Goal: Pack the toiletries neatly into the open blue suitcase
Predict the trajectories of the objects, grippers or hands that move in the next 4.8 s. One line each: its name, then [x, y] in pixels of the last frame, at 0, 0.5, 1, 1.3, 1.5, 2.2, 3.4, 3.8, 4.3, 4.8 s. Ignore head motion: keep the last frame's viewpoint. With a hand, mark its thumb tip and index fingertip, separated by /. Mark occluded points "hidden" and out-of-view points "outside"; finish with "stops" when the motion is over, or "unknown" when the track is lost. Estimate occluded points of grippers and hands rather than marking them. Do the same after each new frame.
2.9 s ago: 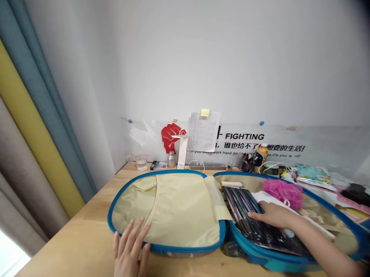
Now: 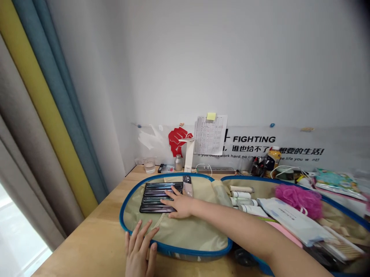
white wipes packet: [292, 219] [292, 219] [280, 209] [281, 208] [268, 189] [153, 219] [158, 219] stops
pink bath loofah: [299, 201] [299, 201] [299, 201] [299, 201] [299, 201] [299, 201] [299, 201] [288, 196] [184, 185] [137, 202]
left hand: [152, 241]/[157, 228] [151, 243]/[156, 229] [150, 242]/[156, 228] [151, 242]/[157, 228] [151, 242]/[158, 226] [149, 240]/[151, 221] [151, 241]/[154, 221] stops
right hand: [168, 217]/[161, 200] [260, 188]/[257, 187] [278, 216]/[279, 209] [287, 210]/[283, 204] [270, 195]/[264, 183] [153, 236]/[148, 219] unknown

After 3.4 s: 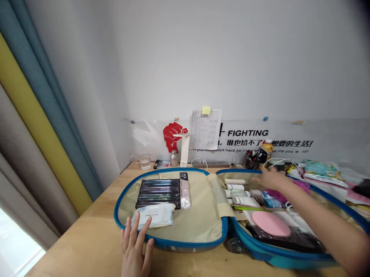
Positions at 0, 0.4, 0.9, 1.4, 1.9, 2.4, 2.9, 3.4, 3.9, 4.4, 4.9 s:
open blue suitcase: [227, 211] [227, 211] [227, 211] [227, 211] [227, 211] [225, 212] [211, 207] stops
pink bath loofah: [289, 190] [280, 187] [178, 179] [132, 198] [129, 202] [123, 198] stops
pink oval sponge: [271, 224] [271, 224] [271, 224] [271, 224] [271, 224] [271, 224] [271, 224] [255, 220] [226, 192] [168, 213] [170, 212]
left hand: [147, 236]/[149, 217] [147, 236]/[150, 218] [147, 235]/[149, 217] [148, 236]/[150, 219] [151, 237]/[155, 233] [150, 239]/[152, 235] [137, 234]/[140, 232] [138, 236]/[141, 229] stops

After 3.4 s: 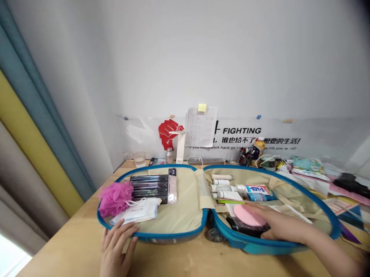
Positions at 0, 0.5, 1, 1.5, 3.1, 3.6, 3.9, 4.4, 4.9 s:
pink oval sponge: [249, 215] [223, 189] [164, 212] [166, 211] stops
white carton box: [231, 209] [231, 209] [231, 209] [231, 209] [250, 211] [249, 210] [248, 210] [260, 189] [150, 162]
right hand: [267, 234]/[242, 204] [236, 194]/[223, 182] [171, 220]/[167, 209] [159, 225]/[157, 219] [279, 226]/[256, 206] [272, 212]/[253, 203] [272, 218]/[253, 208] [269, 182]/[262, 177] [159, 167]/[159, 162]

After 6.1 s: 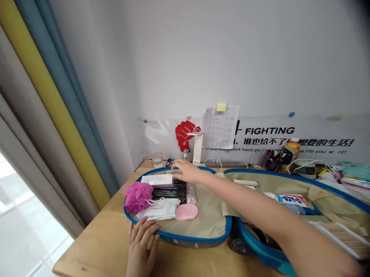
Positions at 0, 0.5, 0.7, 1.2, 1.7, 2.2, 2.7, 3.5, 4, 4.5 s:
white carton box: [157, 180] [158, 184] [158, 184] [162, 172] [163, 174] [163, 175] [168, 180] stops
black cylindrical bottle: [266, 239] [266, 239] [266, 239] [266, 239] [266, 239] [266, 239] [266, 239] [290, 242] [193, 208] [163, 214]
left hand: [155, 234]/[158, 227] [155, 234]/[158, 226] [154, 234]/[158, 226] [155, 234]/[159, 226] [154, 234]/[158, 227] [155, 233]/[159, 225] [154, 234]/[158, 226] [154, 234]/[158, 226] [154, 235]/[140, 219] [174, 234]/[168, 206]
right hand: [173, 176]/[171, 169] [209, 187]/[205, 180] [169, 189]/[171, 181] [169, 176]/[167, 168] [171, 179]/[170, 172] [169, 182]/[165, 172] [222, 183]/[215, 177] [317, 257]/[287, 238] [201, 219]/[194, 196] [161, 233]/[163, 209]

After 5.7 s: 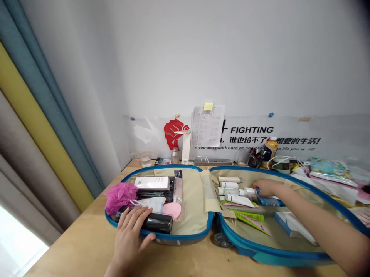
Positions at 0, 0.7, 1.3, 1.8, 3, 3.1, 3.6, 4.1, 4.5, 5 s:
toothpaste tube: hidden [219, 165] [146, 194] [148, 196] [155, 197] stops
small blue bottle: [269, 202] [269, 202] [269, 202] [269, 202] [269, 202] [269, 202] [269, 202] [266, 200] [252, 174] [234, 172]

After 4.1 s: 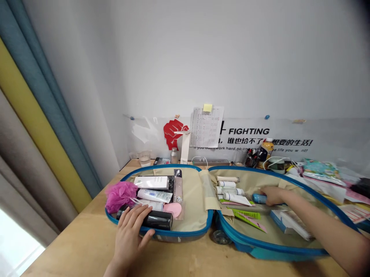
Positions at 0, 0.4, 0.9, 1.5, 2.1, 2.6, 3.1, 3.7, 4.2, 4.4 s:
white carton box: [151, 182] [151, 182] [151, 182] [151, 182] [148, 183] [148, 176] [145, 175] [140, 180] stops
small blue bottle: [262, 199] [249, 173] [232, 171] [148, 198] [148, 201] stops
right hand: [257, 199]/[259, 197] [246, 177]/[242, 171] [226, 172]/[225, 170] [149, 204]/[148, 192] [155, 191]/[156, 182] [158, 180]/[158, 172] [159, 176]/[159, 169] [235, 195]/[235, 190] [238, 202]/[234, 197] [237, 202]/[235, 200]

